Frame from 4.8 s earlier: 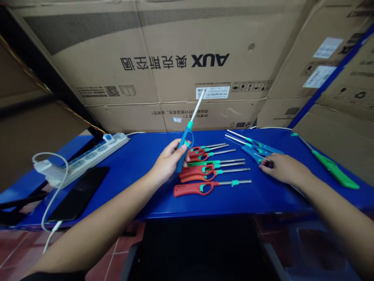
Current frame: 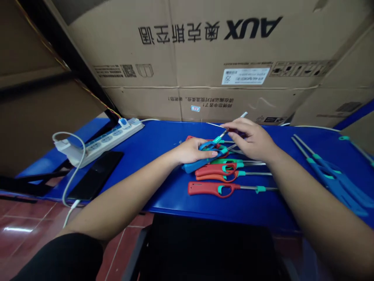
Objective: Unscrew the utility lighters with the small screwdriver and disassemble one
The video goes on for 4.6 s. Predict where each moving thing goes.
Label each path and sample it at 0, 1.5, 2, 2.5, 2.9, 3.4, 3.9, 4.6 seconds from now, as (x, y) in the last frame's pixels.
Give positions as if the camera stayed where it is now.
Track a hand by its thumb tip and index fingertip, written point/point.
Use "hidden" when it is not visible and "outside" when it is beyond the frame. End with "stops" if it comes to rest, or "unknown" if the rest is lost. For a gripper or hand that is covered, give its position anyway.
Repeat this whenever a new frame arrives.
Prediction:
small screwdriver: (227, 128) (226, 157) (215, 149) (213, 147) (212, 148) (213, 147) (214, 150) (214, 153)
blue utility lighter: (212, 146) (185, 125) (174, 124) (172, 120) (171, 118) (176, 121) (179, 125) (182, 128)
left hand: (218, 153)/(218, 150) (185, 117)/(190, 105) (179, 118)/(168, 102) (176, 115)/(167, 100) (175, 113)/(166, 100) (178, 116)/(176, 105) (181, 118)/(180, 108) (184, 121)/(182, 112)
right hand: (230, 133)/(222, 126) (222, 157)/(220, 162) (218, 145)/(212, 149) (215, 146)/(209, 139) (216, 146)/(210, 141) (215, 151)/(210, 133) (218, 152)/(210, 144) (216, 157)/(209, 149)

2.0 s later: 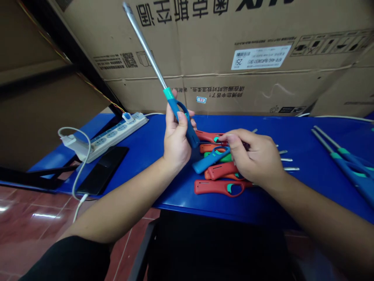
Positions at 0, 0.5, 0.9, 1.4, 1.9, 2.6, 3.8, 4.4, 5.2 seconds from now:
small screwdriver: (226, 142) (223, 140) (222, 142) (223, 141) (223, 144) (224, 147) (228, 144) (220, 160) (220, 150)
blue utility lighter: (179, 116) (177, 111) (175, 110) (181, 113) (184, 117) (187, 121) (186, 122) (196, 124) (200, 123)
left hand: (184, 108)/(172, 91) (181, 105)/(170, 89) (180, 103)/(170, 89) (183, 107)/(181, 95) (187, 109)/(185, 98) (190, 112)/(188, 103) (181, 112)/(191, 106) (196, 116)/(200, 109) (202, 119)/(203, 107)
right hand: (230, 138)/(221, 143) (226, 139)/(218, 132) (227, 139)/(219, 134) (225, 145)/(219, 125) (228, 146)/(219, 137) (227, 152)/(219, 142) (231, 143)/(225, 137) (212, 160)/(208, 159) (214, 164)/(213, 165)

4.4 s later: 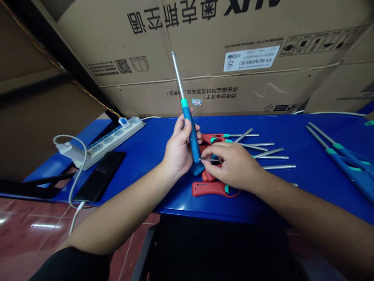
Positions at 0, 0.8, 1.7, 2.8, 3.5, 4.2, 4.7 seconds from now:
small screwdriver: (216, 161) (215, 151) (208, 161) (207, 166) (188, 150) (183, 138) (183, 153)
blue utility lighter: (190, 126) (194, 125) (185, 125) (192, 130) (162, 122) (149, 118) (138, 117)
left hand: (190, 118)/(193, 111) (194, 122)/(196, 110) (184, 118)/(188, 107) (191, 122)/(196, 114) (167, 112)/(173, 112) (156, 108)/(164, 109) (147, 103)/(157, 105)
right hand: (208, 161)/(204, 160) (210, 165)/(209, 166) (203, 157)/(210, 164) (209, 165)/(208, 166) (185, 143)/(186, 144) (184, 138)/(185, 140) (183, 147)/(185, 148)

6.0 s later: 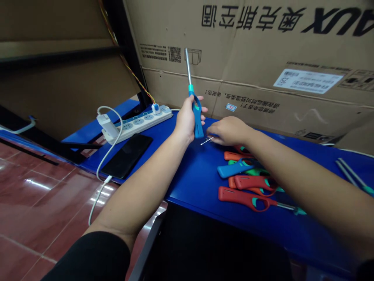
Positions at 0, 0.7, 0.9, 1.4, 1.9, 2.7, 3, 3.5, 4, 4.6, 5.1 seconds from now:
small screwdriver: (211, 139) (306, 154) (365, 159) (362, 185) (319, 131) (296, 154) (273, 168) (273, 173) (273, 168) (272, 163) (266, 162)
blue utility lighter: (195, 109) (285, 161) (346, 176) (373, 210) (366, 208) stops
blue utility lighter: (241, 167) (241, 167) (241, 167) (242, 162) (243, 164) (228, 125) (224, 124) (222, 122) (218, 117) (215, 114) (210, 114)
left hand: (192, 94)/(205, 97) (263, 149)/(261, 147) (251, 132)/(249, 137) (256, 176)/(242, 161) (254, 172)/(243, 162) (250, 123)/(248, 129) (238, 119)/(247, 118) (232, 120)/(246, 119) (234, 121)/(243, 118) (236, 123)/(243, 118) (230, 120)/(238, 118)
right hand: (213, 137)/(211, 136) (311, 150)/(291, 145) (360, 168)/(342, 162) outside/(343, 181) (315, 137)/(317, 127) (296, 161)/(305, 153) (277, 174)/(278, 174) (272, 176)/(274, 176) (283, 170)/(270, 166) (276, 163)/(271, 157) (275, 160)/(267, 149)

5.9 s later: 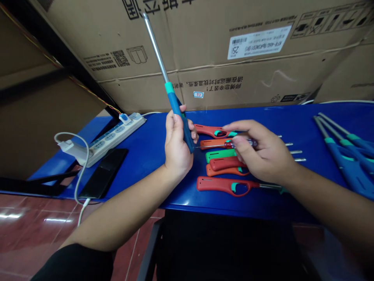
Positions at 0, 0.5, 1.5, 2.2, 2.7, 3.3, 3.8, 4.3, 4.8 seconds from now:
small screwdriver: (227, 144) (226, 141) (226, 142) (222, 143) (220, 152) (214, 177) (217, 152) (217, 160) (216, 155)
blue utility lighter: (177, 111) (176, 110) (177, 110) (177, 111) (195, 117) (202, 122) (188, 121) stops
left hand: (178, 111)/(185, 107) (176, 111)/(183, 107) (176, 110)/(185, 107) (176, 110)/(184, 106) (200, 123)/(206, 118) (203, 120)/(208, 120) (196, 123)/(197, 120) (196, 120)/(198, 119) (193, 120)/(196, 119)
right hand: (234, 142)/(224, 133) (230, 144)/(226, 118) (231, 143)/(224, 124) (233, 147)/(218, 139) (215, 152)/(220, 161) (218, 164)/(218, 166) (214, 150)/(221, 158) (217, 155)/(215, 154) (215, 145)/(216, 152)

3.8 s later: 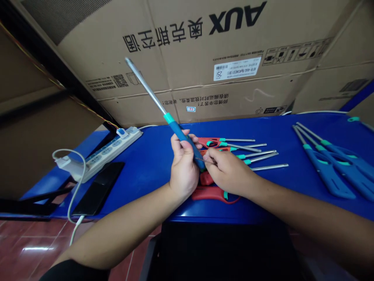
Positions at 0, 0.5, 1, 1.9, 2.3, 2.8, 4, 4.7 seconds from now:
small screwdriver: (209, 162) (210, 169) (208, 165) (190, 153) (178, 148) (163, 143) (234, 187) (314, 177)
blue utility lighter: (180, 136) (182, 134) (181, 134) (174, 127) (157, 123) (147, 119) (180, 128) (315, 167)
left hand: (187, 138)/(188, 134) (187, 135)/(190, 133) (185, 134)/(187, 133) (172, 124)/(177, 124) (155, 120)/(161, 117) (143, 115)/(150, 115) (186, 128)/(186, 128) (230, 160)/(231, 154)
right hand: (206, 160)/(213, 167) (209, 164)/(207, 163) (207, 155)/(209, 162) (190, 154)/(190, 156) (174, 145)/(174, 143) (166, 141)/(167, 141) (222, 170)/(227, 172) (317, 177)/(315, 166)

